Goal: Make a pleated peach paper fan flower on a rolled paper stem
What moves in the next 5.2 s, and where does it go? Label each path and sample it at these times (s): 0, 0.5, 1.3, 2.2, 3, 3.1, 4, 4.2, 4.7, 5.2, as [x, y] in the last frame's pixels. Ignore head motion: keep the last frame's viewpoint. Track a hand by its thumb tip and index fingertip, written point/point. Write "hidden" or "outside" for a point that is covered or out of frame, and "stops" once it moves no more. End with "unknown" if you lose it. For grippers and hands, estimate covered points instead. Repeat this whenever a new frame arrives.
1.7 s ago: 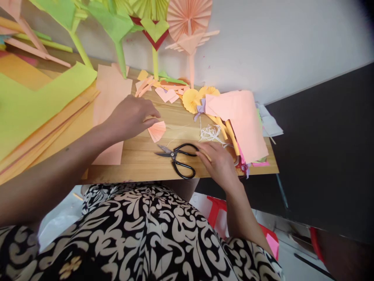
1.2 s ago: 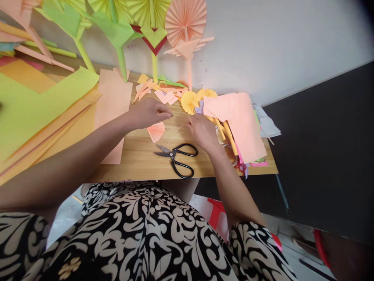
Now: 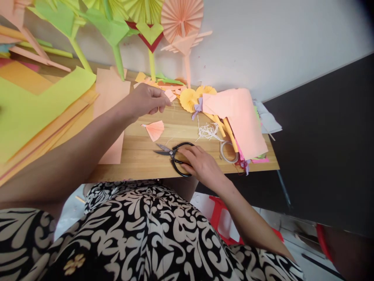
black-handled scissors: [177, 155] [204, 142] [190, 134] [187, 156] stops
thin pale string: [174, 105] [174, 105] [174, 112] [161, 108] hidden hidden [172, 121] [183, 107] [163, 118] [161, 118]
left hand: [170, 104]/[168, 108] [168, 102]/[164, 106] [178, 111]/[169, 115] [161, 108]/[159, 113] [163, 114]/[157, 123] [161, 113]/[154, 122] [172, 120]/[170, 124] [155, 109]/[155, 111] [155, 120]/[154, 124] [159, 116]/[156, 125]
right hand: [183, 164]/[177, 153] [202, 153]/[195, 140] [191, 131]/[183, 131] [191, 158]/[184, 150] [208, 154]/[203, 158] [221, 182]/[214, 183] [177, 112]/[176, 116] [205, 104]/[203, 108] [167, 120]/[165, 120] [163, 117]/[157, 115]

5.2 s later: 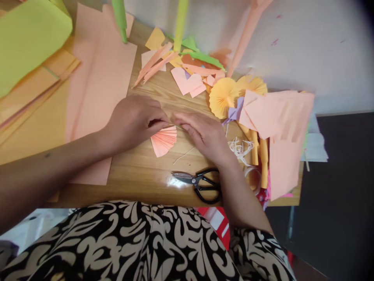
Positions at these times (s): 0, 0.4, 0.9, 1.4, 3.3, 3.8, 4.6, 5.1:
white tape roll: [252, 180] [252, 180] [252, 180] [252, 180] [252, 180] [252, 180] [249, 180] [239, 192]
thin pale string: [174, 125] [173, 127] [177, 126] [178, 122] [177, 127] [181, 130] [190, 135] [190, 135]
left hand: [171, 121]/[165, 129] [172, 121]/[165, 131] [171, 121]/[163, 131] [167, 120]/[162, 128] [166, 124]/[165, 133] [166, 124]/[169, 129] [160, 112]/[168, 104] [178, 134]/[184, 126]
right hand: [179, 125]/[169, 119] [175, 126]/[176, 130] [181, 122]/[181, 130] [183, 120]/[183, 127] [181, 123]/[179, 129] [268, 129]/[251, 101] [254, 198]/[251, 192] [261, 228]/[254, 220]

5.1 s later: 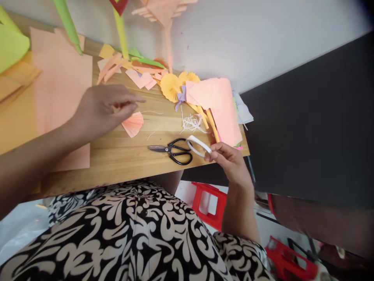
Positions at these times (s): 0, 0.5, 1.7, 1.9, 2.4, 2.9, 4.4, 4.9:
black-handled scissors: [172, 150] [172, 150] [174, 156] [170, 148] [160, 144] [160, 143] [174, 162] [163, 159]
white tape roll: [199, 146] [170, 138] [160, 107] [158, 109] [158, 110] [160, 112] [152, 91] [155, 113]
left hand: [139, 104]/[144, 103] [161, 133]/[153, 132] [138, 103]/[139, 106] [136, 103]/[135, 108] [137, 103]/[134, 111] [138, 105]/[137, 113] [136, 112]/[130, 117] [142, 118]/[141, 124]
right hand: [210, 153]/[209, 155] [179, 143]/[178, 145] [167, 162]/[161, 143] [167, 152]/[156, 138] [147, 141]/[142, 139] [147, 136]/[141, 133] [164, 175]/[151, 149] [172, 158]/[163, 144]

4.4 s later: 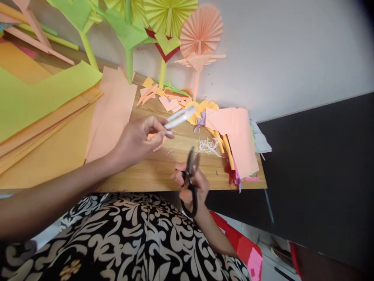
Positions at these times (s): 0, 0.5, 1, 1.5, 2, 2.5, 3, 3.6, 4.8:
black-handled scissors: [190, 182] [177, 176] stops
white tape roll: [181, 117] [179, 134] [207, 159] [215, 161] stops
small white tape piece: hidden hidden [181, 152] [181, 153] [182, 125] [165, 121] [163, 122] [163, 118] [163, 119]
left hand: [168, 134]/[162, 137] [171, 139]/[168, 143] [181, 153]/[174, 155] [182, 154]/[176, 158] [158, 127]/[158, 132] [155, 131]/[158, 136] [155, 129]/[158, 136] [155, 129]/[155, 133] [154, 127]/[160, 133]
right hand: [183, 194]/[171, 166] [187, 177]/[182, 163] [210, 170]/[203, 167] [183, 154]/[181, 158] [185, 124]/[187, 130] [167, 130]/[166, 123] [168, 131]/[164, 124] [165, 131]/[164, 121] [163, 130]/[163, 121]

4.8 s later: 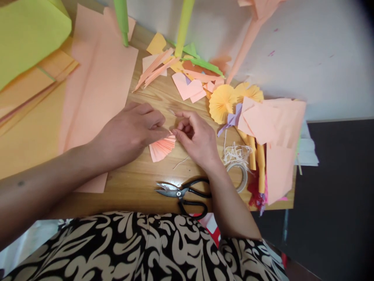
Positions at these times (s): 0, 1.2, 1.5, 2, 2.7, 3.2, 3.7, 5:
small white tape piece: [174, 112] [173, 114] [173, 114] [183, 121] [171, 131] [171, 131] [172, 131] hidden
right hand: [173, 129]/[173, 116] [178, 137]/[171, 119] [179, 137]/[170, 119] [187, 123]/[186, 128] [175, 130]/[176, 135] [174, 131]/[177, 136] [176, 129]/[181, 135] [175, 131]/[177, 136]

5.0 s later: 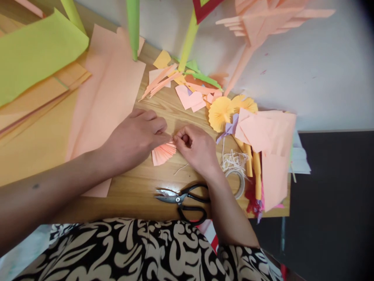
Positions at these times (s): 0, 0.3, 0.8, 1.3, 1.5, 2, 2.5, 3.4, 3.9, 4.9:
left hand: [161, 135]/[163, 141] [162, 136]/[165, 141] [162, 133]/[162, 142] [165, 142]/[162, 146] [167, 146]/[162, 149] [169, 143]/[163, 148] [168, 152]/[163, 155] [170, 152]/[163, 156] [167, 150]/[162, 153] [162, 140]/[158, 143]
right hand: [177, 138]/[178, 143] [187, 132]/[186, 136] [176, 136]/[176, 141] [173, 144]/[175, 132] [173, 147]/[175, 130] [173, 150]/[176, 150] [171, 152]/[175, 157] [175, 155]/[174, 160] [175, 153]/[174, 158] [175, 146]/[171, 142]

